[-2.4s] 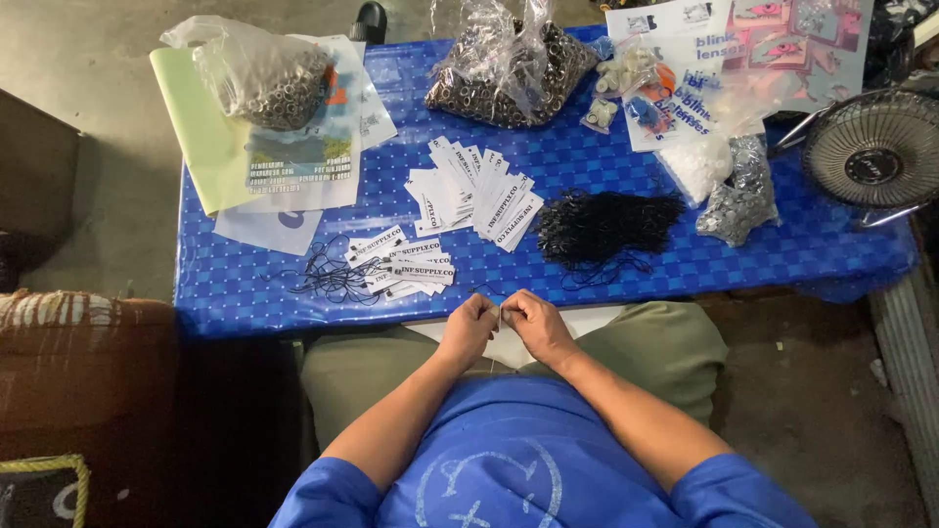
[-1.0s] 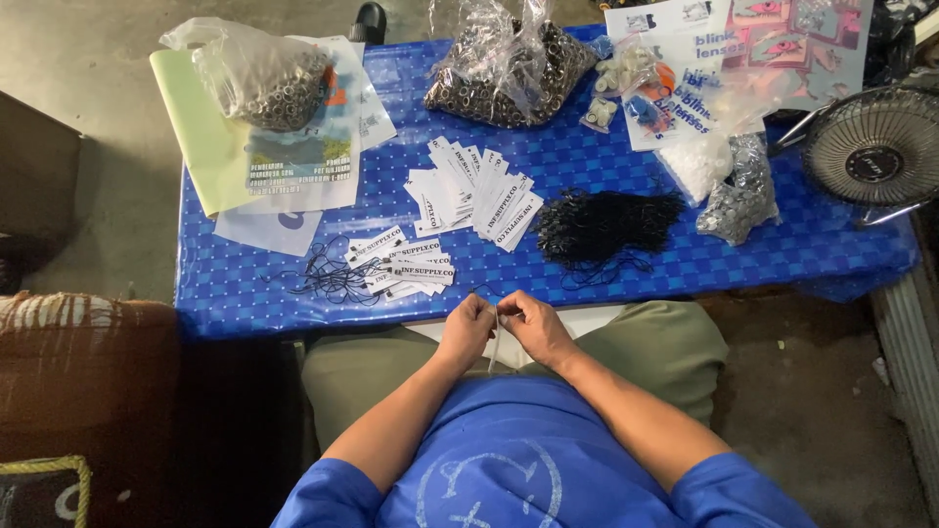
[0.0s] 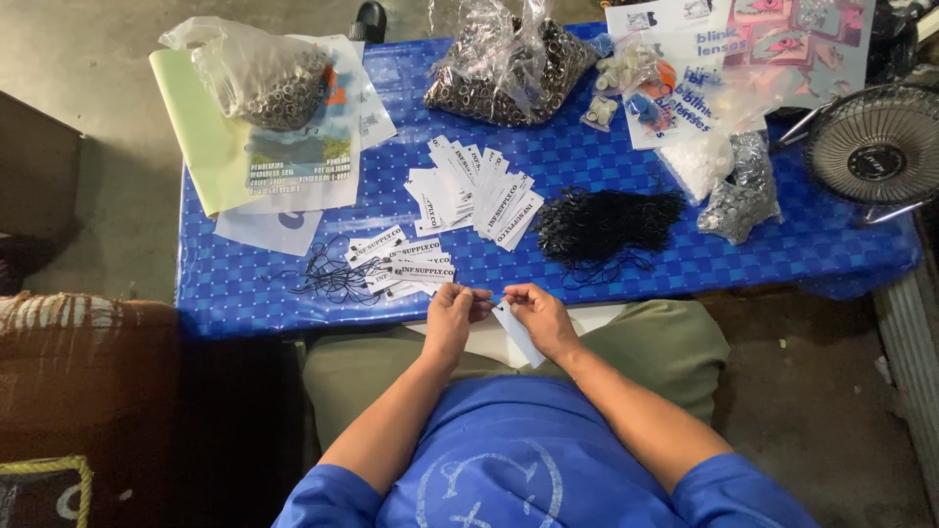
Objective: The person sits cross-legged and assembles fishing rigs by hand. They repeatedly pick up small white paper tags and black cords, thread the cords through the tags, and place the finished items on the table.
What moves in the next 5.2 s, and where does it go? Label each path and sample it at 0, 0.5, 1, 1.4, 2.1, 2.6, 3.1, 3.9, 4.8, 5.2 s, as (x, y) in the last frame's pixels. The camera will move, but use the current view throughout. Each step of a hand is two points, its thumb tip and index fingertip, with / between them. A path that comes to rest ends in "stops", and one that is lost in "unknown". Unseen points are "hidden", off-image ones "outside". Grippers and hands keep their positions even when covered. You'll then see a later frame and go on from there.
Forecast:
white paper tag: (518, 333) (517, 333) (517, 299) (530, 295) (501, 301) (505, 298) (503, 301) (498, 303) (408, 250) (415, 247)
thin black cord: (486, 301) (473, 295) (458, 286) (493, 304) (461, 294) (465, 296) (477, 303) (473, 306) (365, 266) hidden
left hand: (469, 291)/(476, 294) (423, 268)/(423, 269) (404, 264)/(399, 267) (475, 307)/(469, 301) (433, 284)/(436, 298) (459, 283)/(446, 262) (476, 305)/(477, 310) (479, 311)/(476, 321) (355, 272)/(354, 242) (396, 266)/(395, 232)
right hand: (511, 309)/(504, 292) (507, 324)/(495, 304) (522, 301)/(519, 291) (527, 295)/(523, 292) (503, 307)/(506, 307) (501, 312)/(512, 296) (504, 308)/(512, 295) (504, 312)/(509, 300) (521, 300)/(527, 292) (569, 275)/(569, 270)

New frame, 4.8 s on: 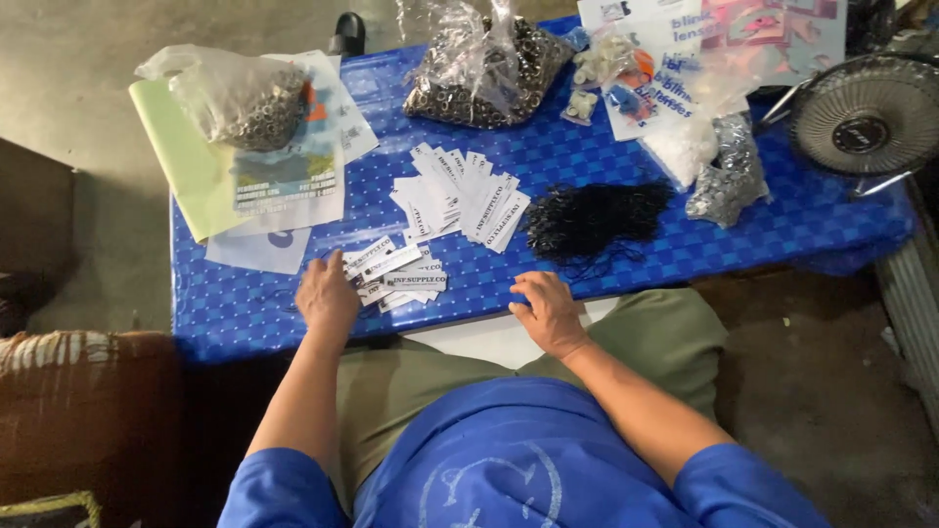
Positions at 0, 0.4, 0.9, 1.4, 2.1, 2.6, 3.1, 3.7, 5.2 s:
thin black cord: hidden hidden hidden (538, 248) (524, 265) (500, 285) (508, 287) (508, 288) (514, 274)
left hand: (342, 286)/(339, 257) (382, 278)/(377, 245) (478, 343)/(482, 308) (479, 344)/(482, 309) (486, 286)/(489, 279) (498, 272)/(499, 266) (502, 287)/(501, 267) (506, 302)/(499, 293) (480, 315)/(478, 312)
right hand: (510, 302)/(515, 293) (557, 272)/(556, 267) (528, 290)/(536, 255) (540, 258)/(547, 254) (519, 267)/(527, 277) (502, 299)/(514, 306) (511, 274)/(501, 280) (509, 270)/(510, 261) (554, 240)/(559, 235)

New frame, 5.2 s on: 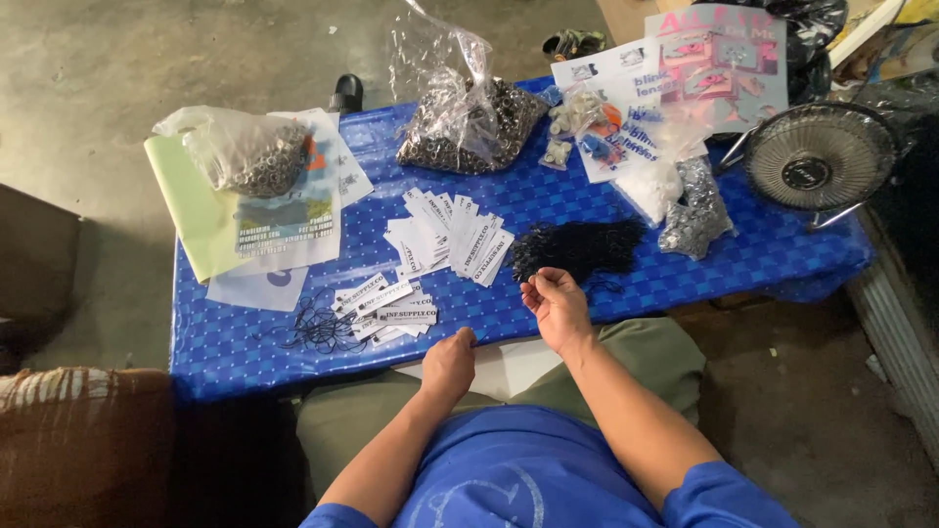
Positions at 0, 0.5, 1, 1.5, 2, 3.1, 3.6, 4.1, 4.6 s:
thin black cord: (502, 309) (497, 304) (499, 310) (487, 316) (489, 318) (493, 336) (487, 309) (486, 316) (480, 324)
white paper tag: hidden hidden hidden (460, 240) (457, 241) (481, 326) (473, 340) (480, 353) (481, 353)
left hand: (470, 350)/(469, 348) (467, 332)/(467, 327) (466, 288)/(464, 276) (475, 265)/(459, 266) (446, 261)/(446, 264) (485, 336)/(473, 305) (473, 314)/(472, 298) (484, 322)/(487, 316) (476, 330)/(480, 326)
right hand: (538, 277)/(542, 272) (530, 282)/(529, 279) (506, 303)/(504, 297) (499, 306)/(495, 305) (498, 307)/(494, 310) (495, 321)/(493, 327) (497, 309)/(496, 314) (491, 315)/(495, 318) (487, 322)/(490, 326)

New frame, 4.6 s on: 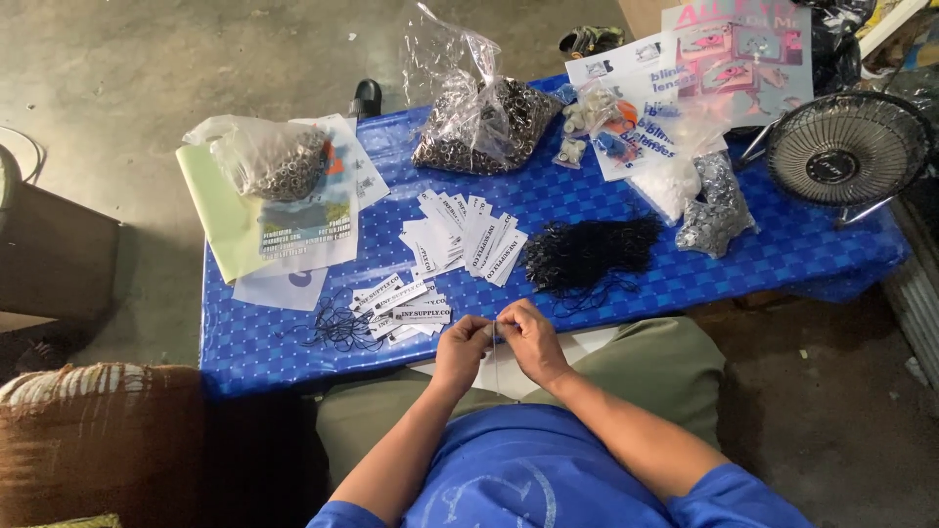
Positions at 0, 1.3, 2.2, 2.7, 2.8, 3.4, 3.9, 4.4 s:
thin black cord: (493, 326) (468, 309) (424, 328) (353, 321) (346, 323) hidden hidden hidden
white paper tag: (494, 355) (511, 321) (489, 329) (422, 310) (415, 308) (403, 309) stops
left hand: (489, 331)/(493, 327) (408, 308)/(411, 309) (365, 317)/(361, 314) (324, 325)/(317, 321) (307, 326)/(298, 322) (339, 311)/(312, 301) (497, 351)/(501, 325) (503, 366)/(505, 335)
right hand: (500, 324)/(503, 327) (507, 320)/(511, 310) (486, 341)/(480, 324) (446, 320)/(438, 307) (430, 312)/(422, 299) (579, 292)/(581, 281) (537, 323)/(537, 298) (529, 329)/(525, 299)

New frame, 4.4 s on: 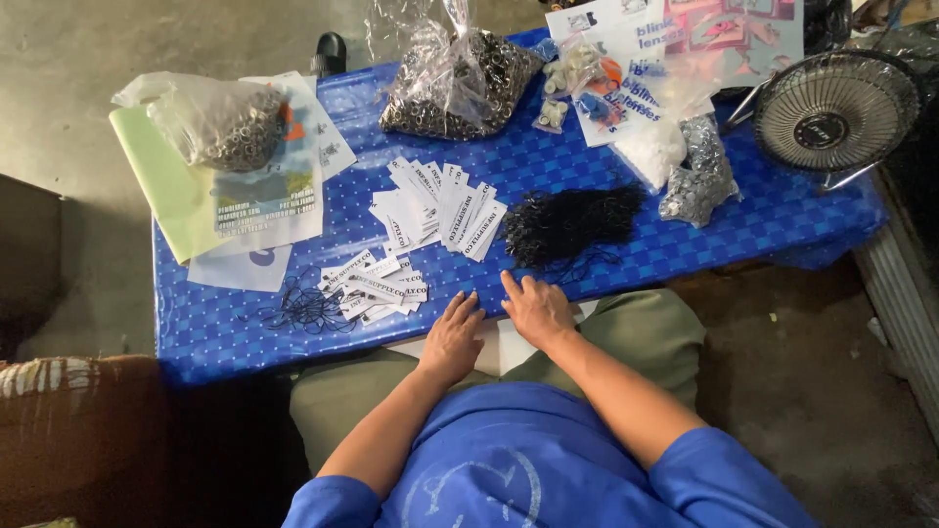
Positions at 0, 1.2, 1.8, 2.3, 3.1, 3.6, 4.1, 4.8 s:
thin black cord: hidden (490, 309) (482, 311) (498, 295) (498, 279) (499, 285) (490, 295) (473, 319)
white paper tag: hidden hidden hidden hidden (454, 205) (453, 199) (447, 223) (470, 333)
left hand: (481, 343)/(482, 311) (485, 297)/(475, 297) (455, 339)/(445, 341) (461, 339)/(453, 342) (481, 247)/(465, 243) (479, 246)/(462, 236) (458, 264)/(451, 258) (463, 322)/(463, 321)
right hand: (507, 305)/(503, 274) (496, 314)/(491, 318) (522, 279)/(513, 280) (540, 254)/(534, 255) (497, 274)/(492, 280) (497, 282)/(496, 290) (491, 293)/(486, 293) (471, 330)/(478, 334)

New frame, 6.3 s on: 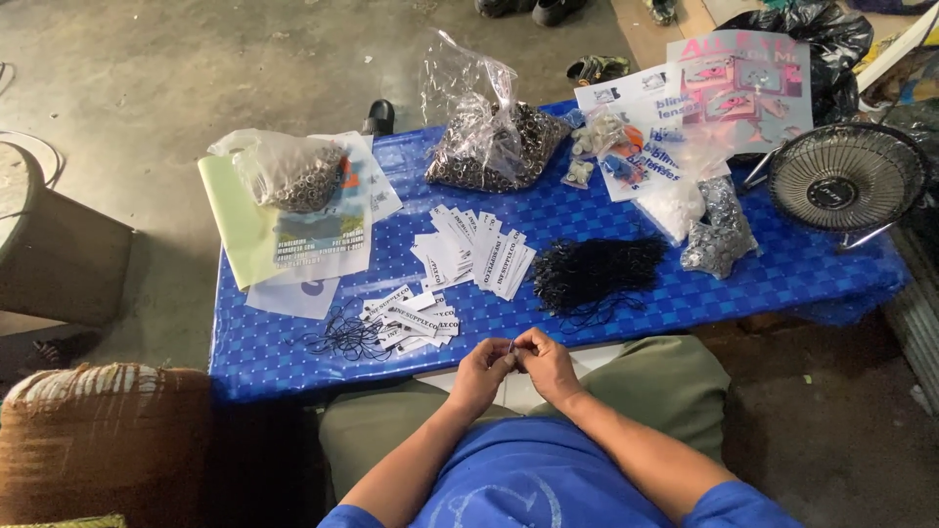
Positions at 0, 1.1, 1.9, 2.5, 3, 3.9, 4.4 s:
white paper tag: (509, 361) (507, 374) (509, 373) (509, 369) (512, 368) (506, 382) (505, 379)

